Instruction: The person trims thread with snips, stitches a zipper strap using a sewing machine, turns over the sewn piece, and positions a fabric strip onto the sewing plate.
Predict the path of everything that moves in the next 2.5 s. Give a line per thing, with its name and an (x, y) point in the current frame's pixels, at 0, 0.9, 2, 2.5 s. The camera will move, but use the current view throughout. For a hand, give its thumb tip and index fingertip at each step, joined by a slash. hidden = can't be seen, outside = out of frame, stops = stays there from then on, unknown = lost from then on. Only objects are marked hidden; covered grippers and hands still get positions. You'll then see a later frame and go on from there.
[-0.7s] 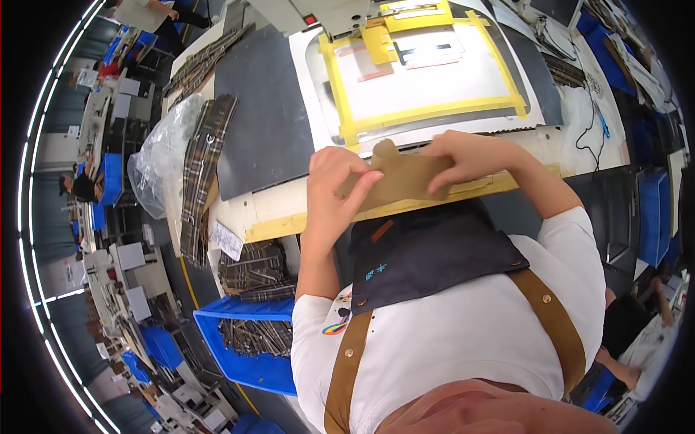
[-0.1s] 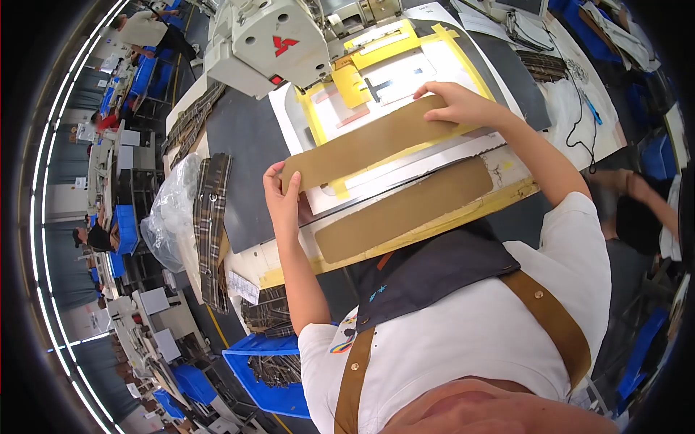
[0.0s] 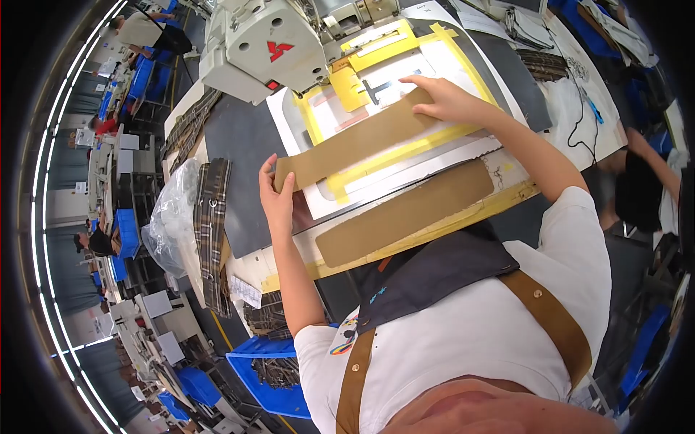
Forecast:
brown fabric strip: (356, 142) (352, 124) (335, 119) (332, 123)
left hand: (290, 172)/(274, 157) (288, 154)/(266, 138) (332, 150)/(316, 120) (329, 158)/(315, 128)
right hand: (417, 109)/(400, 82) (423, 79)/(406, 50) (396, 89)/(397, 79) (386, 92)/(389, 88)

